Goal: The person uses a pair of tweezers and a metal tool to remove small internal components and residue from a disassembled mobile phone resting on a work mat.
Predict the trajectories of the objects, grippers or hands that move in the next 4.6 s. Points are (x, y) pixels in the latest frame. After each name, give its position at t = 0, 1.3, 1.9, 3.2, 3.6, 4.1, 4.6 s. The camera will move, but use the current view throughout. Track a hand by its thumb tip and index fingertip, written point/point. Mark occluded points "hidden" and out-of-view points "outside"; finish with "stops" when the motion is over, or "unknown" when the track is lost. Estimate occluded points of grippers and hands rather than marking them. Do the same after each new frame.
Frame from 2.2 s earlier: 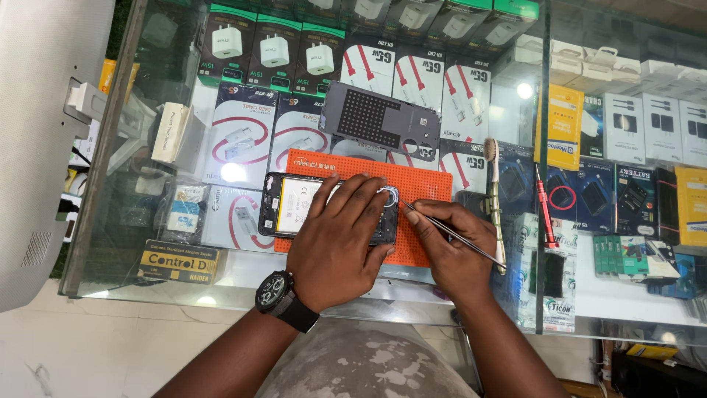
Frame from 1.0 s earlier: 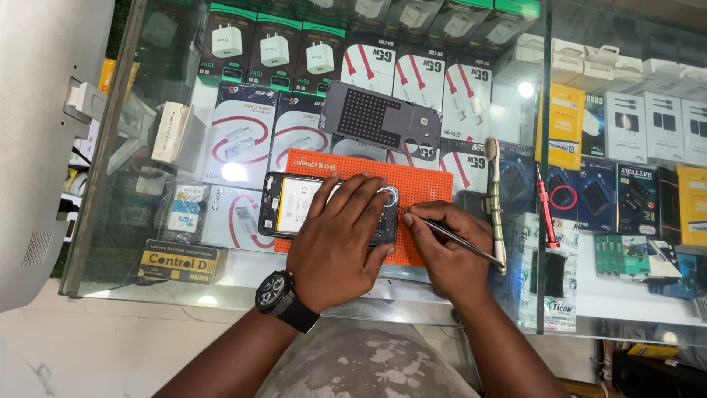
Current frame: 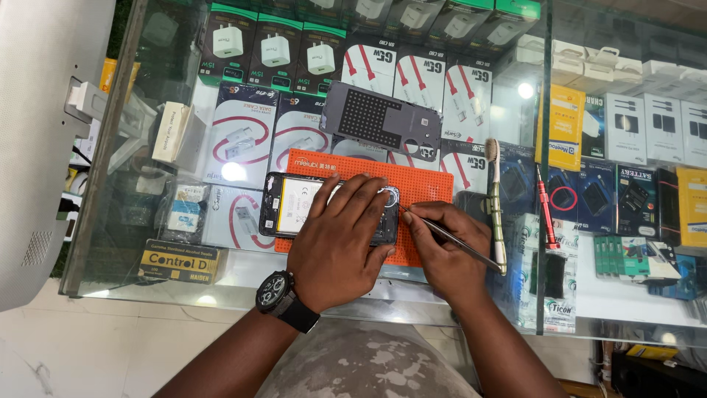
left hand: (389, 248)/(385, 192) (386, 243)/(381, 241) (388, 246)/(386, 237) (392, 239)/(381, 181) stops
right hand: (409, 217)/(414, 211) (420, 239)/(420, 239) (426, 231)/(421, 234) (428, 217)/(431, 209) (421, 219)/(427, 213) stops

